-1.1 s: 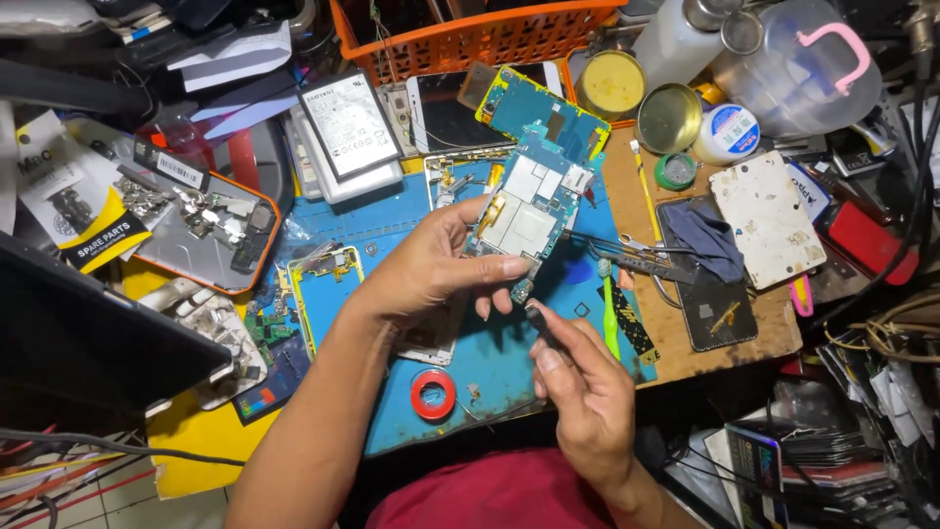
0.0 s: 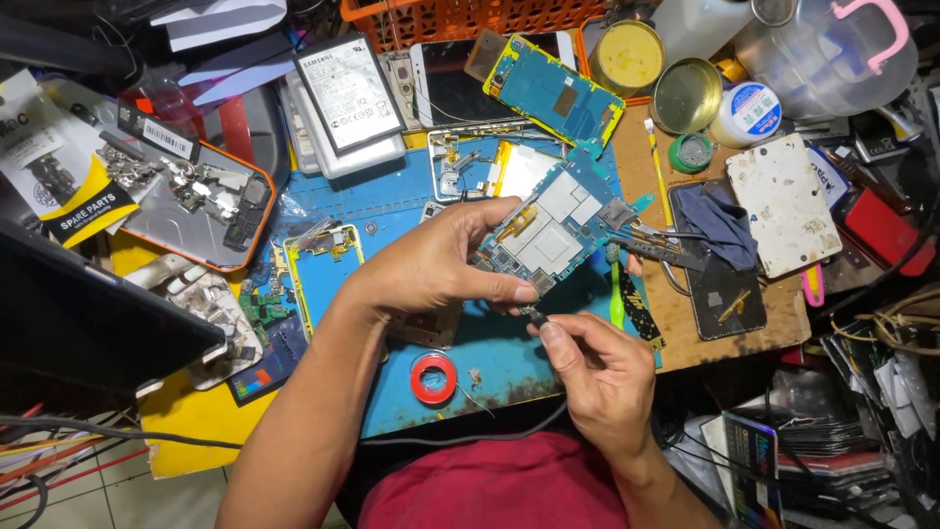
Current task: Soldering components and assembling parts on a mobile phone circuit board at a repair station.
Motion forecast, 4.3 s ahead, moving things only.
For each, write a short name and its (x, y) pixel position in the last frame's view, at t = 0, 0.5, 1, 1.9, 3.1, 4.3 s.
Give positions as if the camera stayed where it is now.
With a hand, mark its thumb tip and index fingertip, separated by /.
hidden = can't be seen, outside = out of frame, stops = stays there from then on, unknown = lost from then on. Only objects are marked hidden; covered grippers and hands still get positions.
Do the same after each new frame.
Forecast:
teal phone circuit board: (555, 231) (568, 234) (573, 242) (591, 235) (559, 197) (525, 223)
black charging cable: (529, 431) (533, 424) (537, 419) (539, 410) (537, 410) (559, 393)
left hand: (539, 298)/(554, 258) (550, 300)/(556, 256) (551, 305)/(537, 296) (571, 296)/(564, 288) (536, 233)/(542, 250) (562, 247)/(541, 195)
right hand: (550, 329)/(539, 329) (557, 327)/(545, 329) (553, 330)/(549, 326) (563, 319)/(555, 317) (552, 327)/(554, 313) (754, 246)/(762, 235)

